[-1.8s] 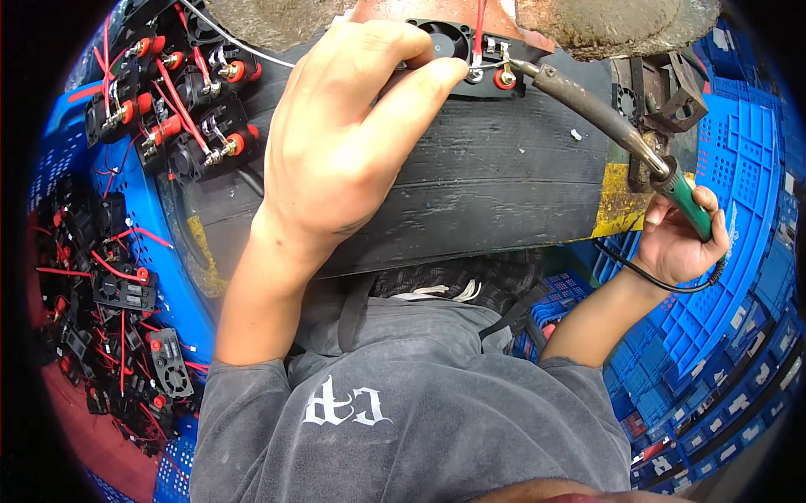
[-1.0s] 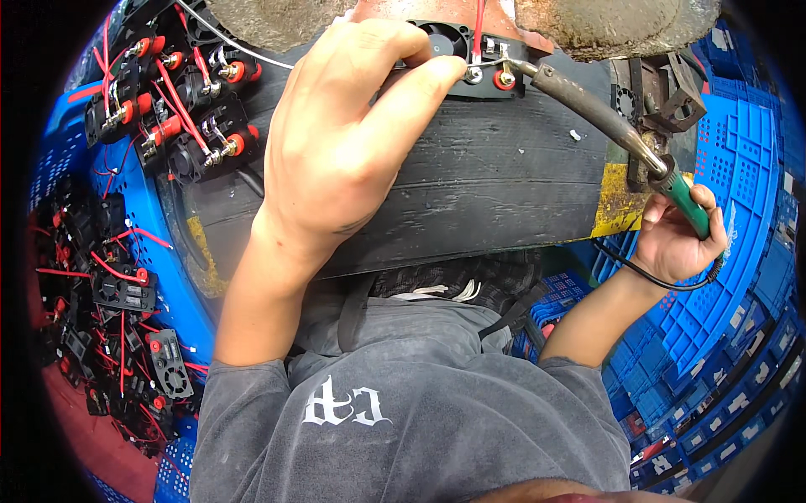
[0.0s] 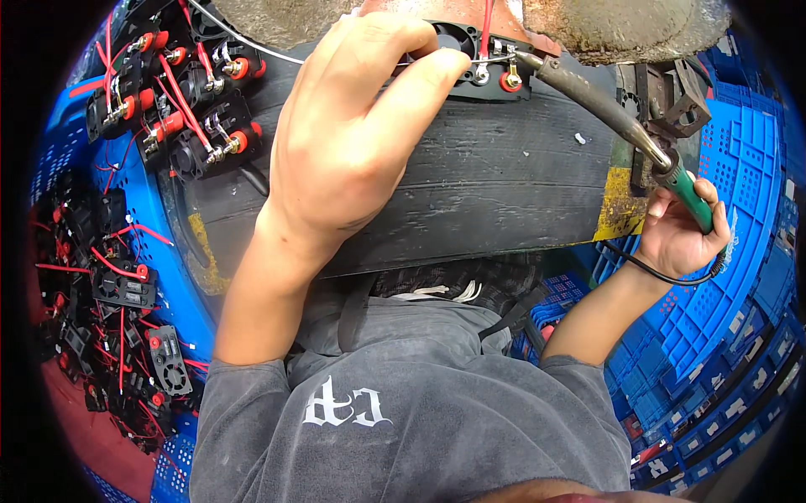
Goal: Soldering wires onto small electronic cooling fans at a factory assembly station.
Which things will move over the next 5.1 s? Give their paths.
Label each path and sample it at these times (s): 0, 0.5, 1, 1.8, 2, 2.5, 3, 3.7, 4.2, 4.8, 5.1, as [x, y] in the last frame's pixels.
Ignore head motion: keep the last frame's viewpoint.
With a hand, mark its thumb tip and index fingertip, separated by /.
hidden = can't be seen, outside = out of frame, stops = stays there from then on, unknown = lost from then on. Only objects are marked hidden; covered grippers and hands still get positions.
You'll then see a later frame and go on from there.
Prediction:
green-handled soldering iron: [631, 130] [633, 138] [631, 136] [631, 123] [633, 125] [638, 133] [643, 125] [646, 128] [646, 126] [644, 118] [642, 117]
silver solder wire: [285, 58] [295, 57] [293, 54] [291, 53] [292, 54] [292, 57] [293, 55] [280, 60] [269, 61] [254, 65] [251, 63]
left hand: [424, 80]/[479, 52] [423, 82]/[480, 55] [431, 81]/[485, 54] [428, 76]/[486, 43] [426, 81]/[483, 45] [430, 88]/[486, 54] [427, 84]/[482, 50] [420, 80]/[479, 46] [403, 73]/[472, 39] [401, 60]/[470, 36] [414, 57]/[480, 38]
right hand: [723, 215]/[700, 181] [724, 220]/[699, 189] [721, 217]/[697, 187] [724, 205]/[700, 173] [728, 207]/[703, 174] [739, 224]/[711, 187] [744, 218]/[716, 178] [750, 223]/[722, 182] [751, 220]/[722, 181] [746, 206]/[718, 171] [740, 200]/[715, 167]

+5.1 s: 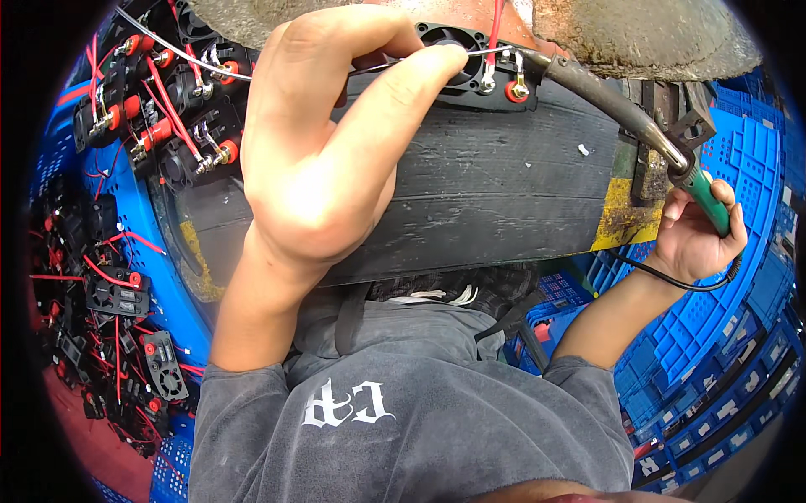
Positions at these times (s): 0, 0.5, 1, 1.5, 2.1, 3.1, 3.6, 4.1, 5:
green-handled soldering iron: [646, 128] [648, 151] [669, 189] [657, 205] [650, 191] [659, 214] [649, 185] [637, 173] [638, 167]
silver solder wire: [237, 75] [252, 105] stops
black fan panel with red wire: [476, 69] [476, 69] [476, 69] [482, 71] [533, 279] hidden hidden hidden hidden
left hand: [416, 66]/[490, 50] [407, 59]/[474, 32] [394, 74]/[414, 14] [425, 86]/[420, 21] [429, 257]/[433, 175] unknown
right hand: [740, 217]/[717, 185] [721, 246]/[706, 215] [688, 292]/[689, 261] [671, 297]/[670, 262] [662, 291]/[662, 259] [662, 302]/[664, 271] [663, 281]/[662, 247] [657, 269]/[656, 240] [652, 262]/[651, 235]

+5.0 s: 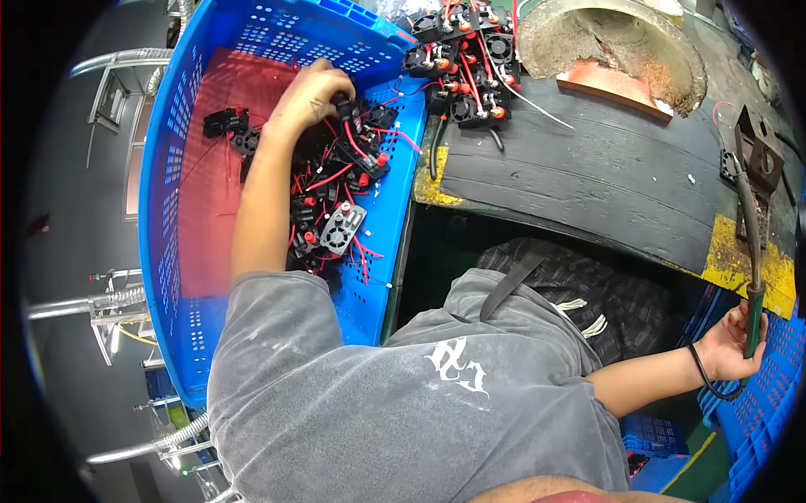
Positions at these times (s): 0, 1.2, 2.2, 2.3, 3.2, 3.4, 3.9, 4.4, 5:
green-handled soldering iron: [752, 239] [759, 253] [758, 260] [761, 259] [761, 269] [761, 265] [759, 275] [759, 275] [766, 340]
black fan panel with red wire: [344, 108] [374, 112] [547, 185] [544, 181] [530, 268] [508, 258] [554, 135] [521, 204] [499, 210]
left hand: [331, 105]/[349, 91] [331, 83]/[352, 82] [531, 141]/[558, 150] [515, 138]/[554, 149] [547, 239]/[535, 267] [523, 214]/[524, 259] [510, 89]/[559, 99] [509, 163]/[555, 163] [466, 151]/[568, 165]
right hand: [758, 347]/[760, 311] [761, 356]/[764, 318] [759, 362]/[761, 322] [760, 363]/[763, 323] [759, 368]/[765, 328] [760, 365]/[764, 327] [755, 374]/[761, 337] [756, 372]/[761, 342] [741, 420]/[753, 391]

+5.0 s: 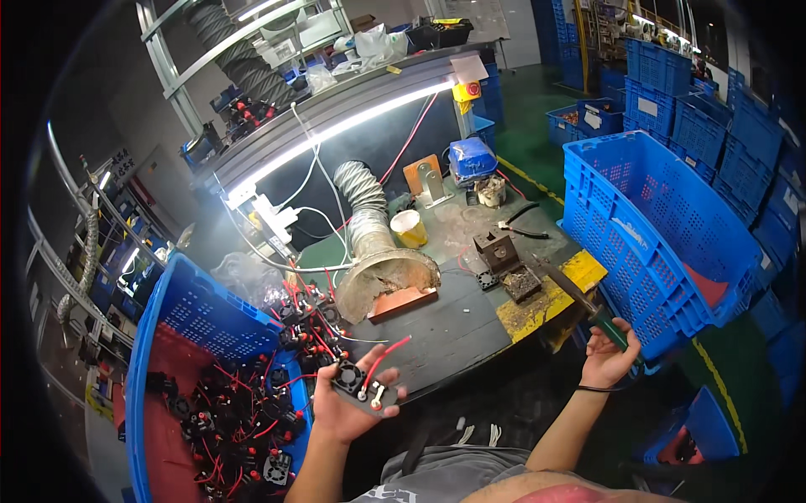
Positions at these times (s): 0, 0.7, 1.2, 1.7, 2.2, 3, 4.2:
green-handled soldering iron: [586, 302] [609, 316] [586, 305] [583, 303] [590, 300] [587, 298] [575, 294]
black fan panel with red wire: [364, 387] [404, 337] [395, 318] [394, 313] [406, 301] [407, 306] [407, 311]
left hand: [334, 366]/[382, 349] [377, 316]/[405, 299] [374, 313]/[381, 284] [381, 305]/[378, 271] [397, 298]/[396, 275] [403, 300]/[411, 290] [403, 321]/[405, 302]
right hand: [634, 330]/[617, 318] [654, 349]/[637, 334] [634, 337]/[618, 322] [631, 336]/[613, 322] [634, 336]/[616, 323] [632, 333]/[614, 321] [621, 324]/[602, 313]

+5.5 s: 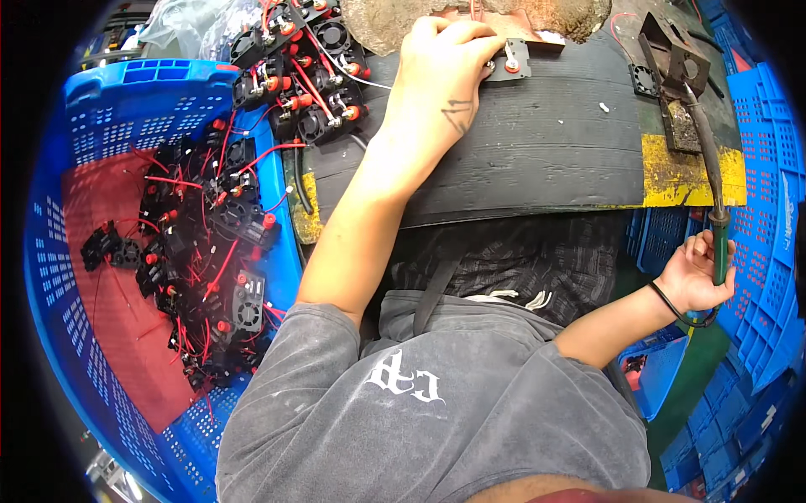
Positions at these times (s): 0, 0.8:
silver solder wire: [363, 82] [416, 95]
left hand: [484, 63]/[502, 40] [396, 95]/[402, 88]

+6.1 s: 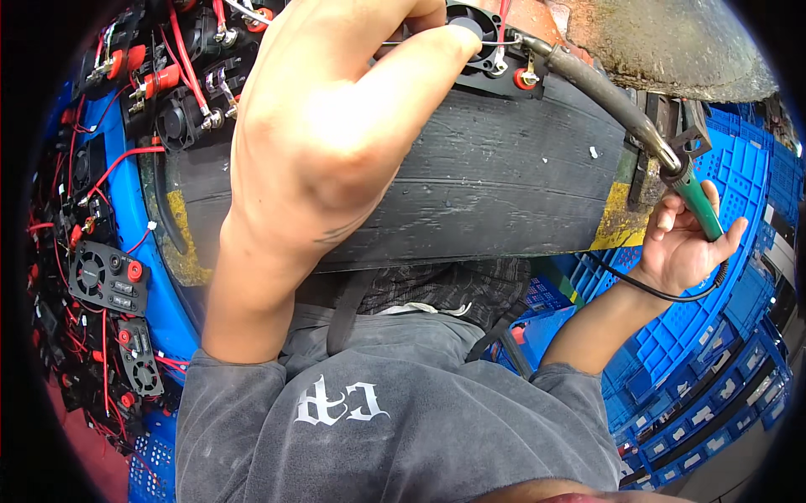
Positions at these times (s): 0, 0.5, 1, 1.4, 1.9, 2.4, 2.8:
silver solder wire: hidden [398, 41] [384, 37] [380, 36] [346, 33] stops

